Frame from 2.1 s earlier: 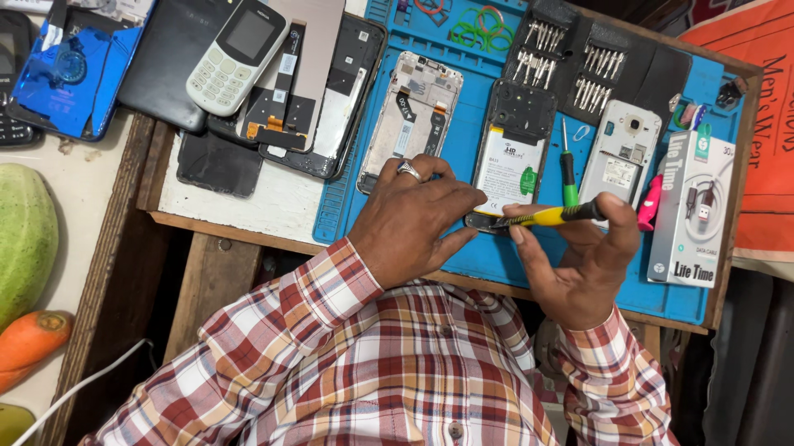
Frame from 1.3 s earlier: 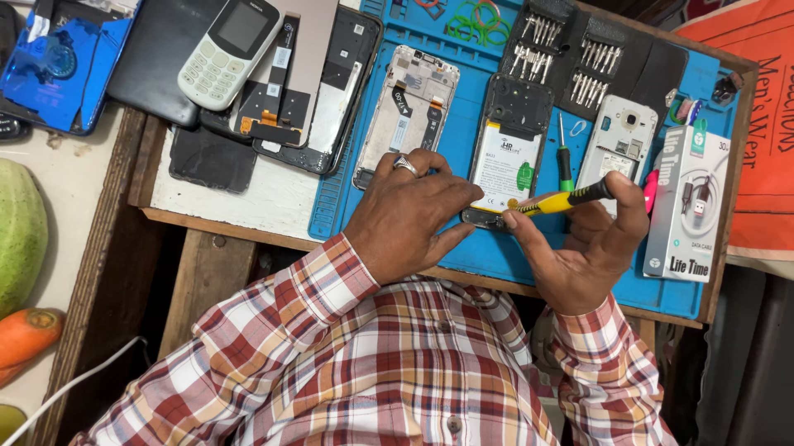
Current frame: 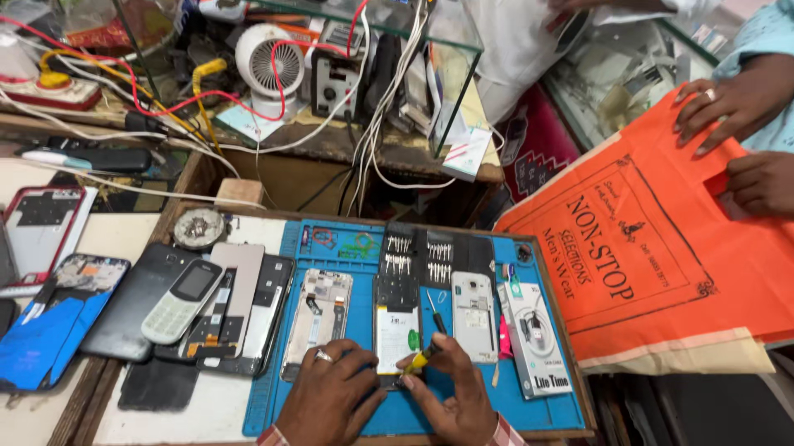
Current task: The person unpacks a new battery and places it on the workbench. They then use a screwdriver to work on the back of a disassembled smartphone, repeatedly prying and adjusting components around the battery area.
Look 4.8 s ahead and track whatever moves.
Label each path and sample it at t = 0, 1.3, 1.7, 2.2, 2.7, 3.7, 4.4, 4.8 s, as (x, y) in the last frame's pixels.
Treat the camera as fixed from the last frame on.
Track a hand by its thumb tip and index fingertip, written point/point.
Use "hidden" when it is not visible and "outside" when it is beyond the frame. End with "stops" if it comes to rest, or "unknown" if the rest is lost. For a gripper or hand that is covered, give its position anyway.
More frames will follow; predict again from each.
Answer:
yellow and black screwdriver: (418, 361) (469, 334) (469, 321) (449, 333) (442, 348) (426, 378) (427, 360) (424, 352)
opened black smartphone with white battery: (398, 330) (397, 330) (397, 330) (398, 337) (422, 291) stops
left hand: (380, 398)/(370, 387) (380, 208)/(360, 126) (397, 254)/(391, 222) (395, 357)/(380, 336) (490, 324)/(518, 307) (484, 303)/(525, 271) (463, 221)/(478, 182) (430, 274)/(436, 237)
right hand: (408, 384)/(435, 332) (447, 353)/(502, 303) (447, 344)/(502, 296) (430, 355)/(472, 300) (413, 393)/(414, 362) (420, 387)/(415, 368) (425, 387)/(417, 361) (419, 377)/(420, 333)

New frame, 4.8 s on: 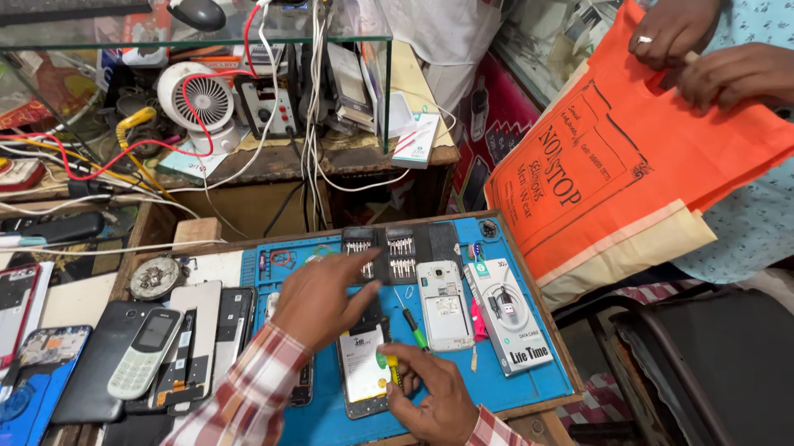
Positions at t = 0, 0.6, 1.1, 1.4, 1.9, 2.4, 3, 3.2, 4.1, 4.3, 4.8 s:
yellow and black screwdriver: (393, 365) (446, 206) (424, 326) (455, 314) (432, 338) (420, 359) (418, 363) (415, 365) (386, 385) (459, 335) (517, 235)
opened black smartphone with white battery: (363, 362) (358, 364) (355, 362) (353, 360) (352, 362) (352, 359) (354, 358) (353, 358) (352, 355) (350, 359) (348, 362)
left hand: (377, 289)/(377, 252) (367, 440)/(355, 380) (358, 442)/(352, 424) (356, 445)/(349, 435) (364, 437)/(349, 421) (367, 432)/(352, 398) (370, 432)/(357, 398) (370, 432)/(356, 398) (363, 429)/(349, 398) (359, 431)/(346, 400) (355, 436)/(342, 403)
right hand: (393, 391)/(385, 348) (443, 204)/(437, 184) (415, 349)/(447, 286) (436, 340)/(486, 283) (420, 359)/(454, 301) (412, 386)/(431, 327) (408, 385)/(423, 332) (406, 387)/(422, 333) (385, 406)/(394, 355) (443, 344)/(498, 296) (502, 244)/(532, 215)

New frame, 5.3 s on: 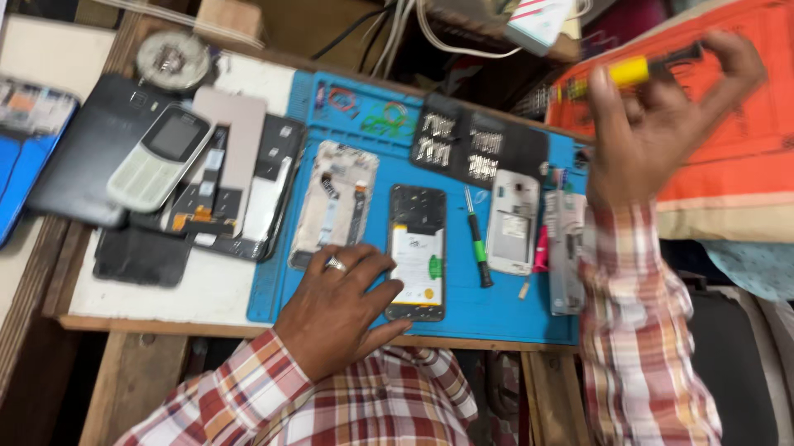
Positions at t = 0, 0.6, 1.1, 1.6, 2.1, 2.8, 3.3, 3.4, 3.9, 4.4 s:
yellow and black screwdriver: (624, 73) (494, 288) (493, 289) (487, 298) (482, 300) (471, 307) (465, 303) (464, 307) (453, 316) (464, 299)
opened black smartphone with white battery: (417, 253) (426, 253) (432, 249) (434, 248) (431, 248) (429, 249) stops
right hand: (600, 92)/(686, 58) (481, 296)/(538, 272) (479, 296)/(533, 273) (473, 307)/(528, 288) (471, 308)/(521, 289) (455, 319)/(506, 296) (448, 318)/(497, 293) (441, 321)/(495, 298) (439, 330)/(488, 302) (444, 318)/(498, 278)

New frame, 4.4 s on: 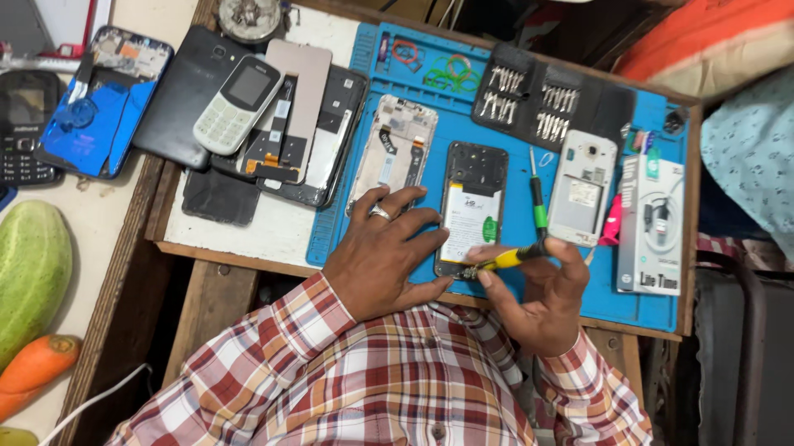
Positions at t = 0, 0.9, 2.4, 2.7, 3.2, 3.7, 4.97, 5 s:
yellow and black screwdriver: (507, 259) (509, 255) (499, 257) (486, 259) (489, 257) (498, 258) (652, 219) (650, 219)
left hand: (448, 283)/(440, 235) (447, 283)/(438, 234) (445, 291)/(438, 239) (441, 292)/(433, 242) (442, 292)/(434, 243) (450, 294)/(442, 243) (464, 301)/(459, 263) (471, 298)/(464, 251)
right hand: (484, 278)/(547, 236) (477, 273)/(545, 232) (471, 275)/(531, 232) (460, 282)/(517, 238) (462, 277)/(518, 228) (474, 280)/(536, 229) (597, 232)/(727, 204) (596, 233)/(726, 203)

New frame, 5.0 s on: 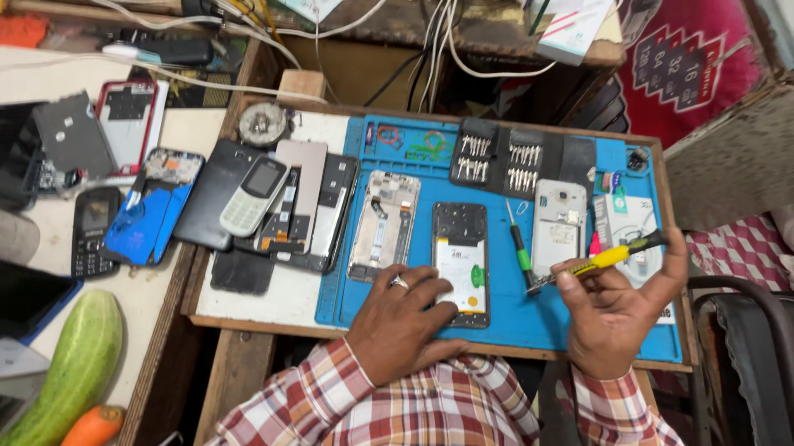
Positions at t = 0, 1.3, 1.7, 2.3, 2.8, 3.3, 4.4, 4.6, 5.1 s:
yellow and black screwdriver: (608, 258) (592, 248) (581, 242) (574, 244) (567, 244) (574, 247) (555, 249) (555, 242) (553, 242)
opened black smartphone with white battery: (460, 265) (480, 287) (472, 286) (471, 289) stops
left hand: (463, 343)/(453, 300) (470, 328)/(478, 233) (474, 329)/(457, 250) (472, 331)/(455, 253) stops
right hand: (565, 274)/(667, 238) (558, 266)/(635, 227) (549, 261)/(624, 226) (546, 262)/(617, 227) (543, 266)/(604, 228) (554, 278)/(560, 264) (534, 260)/(584, 230) (531, 258)/(582, 226) (529, 254)/(582, 220)

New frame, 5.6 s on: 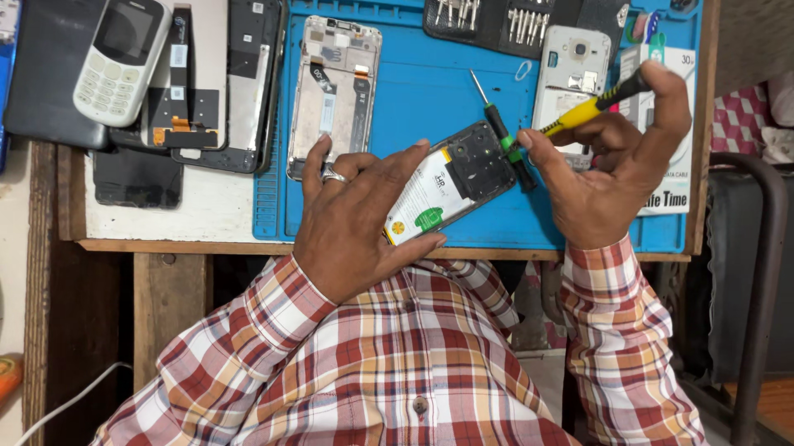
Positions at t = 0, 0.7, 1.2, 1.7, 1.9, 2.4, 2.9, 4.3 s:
yellow and black screwdriver: (578, 115) (562, 120) (578, 116) (611, 106) (634, 103) (597, 113) (593, 113) (587, 113)
opened black smartphone with white battery: (440, 188) (442, 189) (446, 188) (452, 182) (477, 182) (475, 179) (470, 179) (450, 202)
left hand: (441, 244)/(421, 146) (444, 241)/(420, 142) (444, 242)/(421, 143) (468, 205)/(460, 157) (495, 171)/(499, 151) (493, 173)/(494, 139) (490, 173)/(492, 139) (505, 163)/(486, 157)
right hand: (530, 139)/(634, 85) (524, 151)/(617, 80) (527, 147)/(634, 81) (569, 129)/(691, 78) (578, 126)/(709, 79) (553, 132)/(673, 76) (550, 132)/(670, 73) (554, 141)/(663, 80)

